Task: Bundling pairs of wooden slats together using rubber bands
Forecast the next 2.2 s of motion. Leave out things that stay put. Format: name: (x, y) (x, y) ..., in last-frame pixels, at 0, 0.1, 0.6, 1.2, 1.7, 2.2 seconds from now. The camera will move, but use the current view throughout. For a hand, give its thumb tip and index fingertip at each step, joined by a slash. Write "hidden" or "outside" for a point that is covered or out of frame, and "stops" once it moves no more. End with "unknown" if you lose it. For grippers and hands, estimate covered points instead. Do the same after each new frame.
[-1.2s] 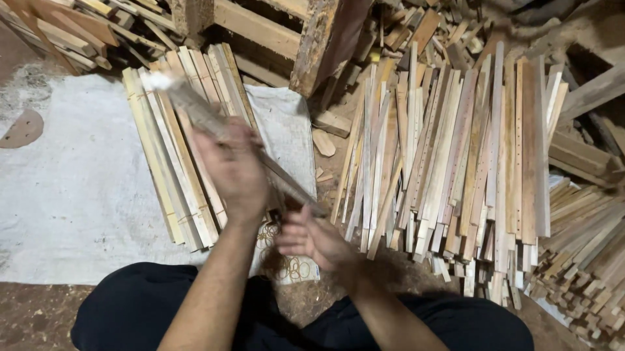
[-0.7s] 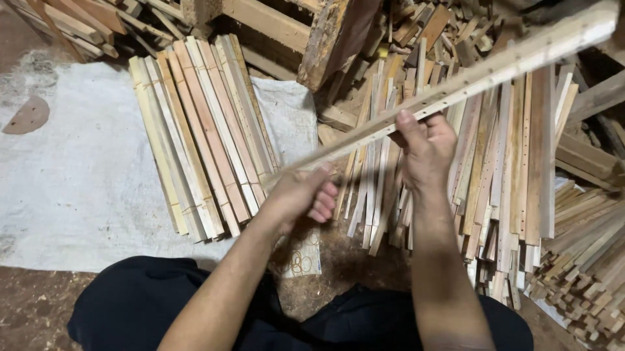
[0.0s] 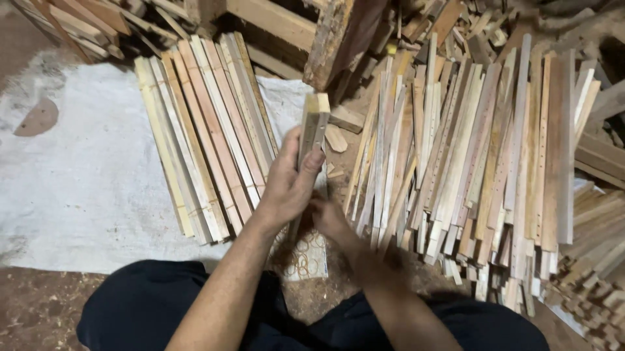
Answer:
pair of drilled wooden slats: (309, 156) (309, 153) (306, 154) (307, 164) (304, 165) (321, 183)
thin tan rubber band: hidden hidden hidden (336, 173) (348, 167) (344, 154)
left hand: (321, 150)/(320, 126) (323, 152)/(321, 133) (317, 149)/(318, 134) (334, 171)/(321, 141) (321, 176)/(322, 148) (348, 199)/(349, 184)
right hand: (307, 216)/(304, 201) (307, 223)/(308, 208) (320, 212)/(317, 213) (338, 172)/(333, 176) (378, 158)/(369, 160) (361, 144)/(344, 134)

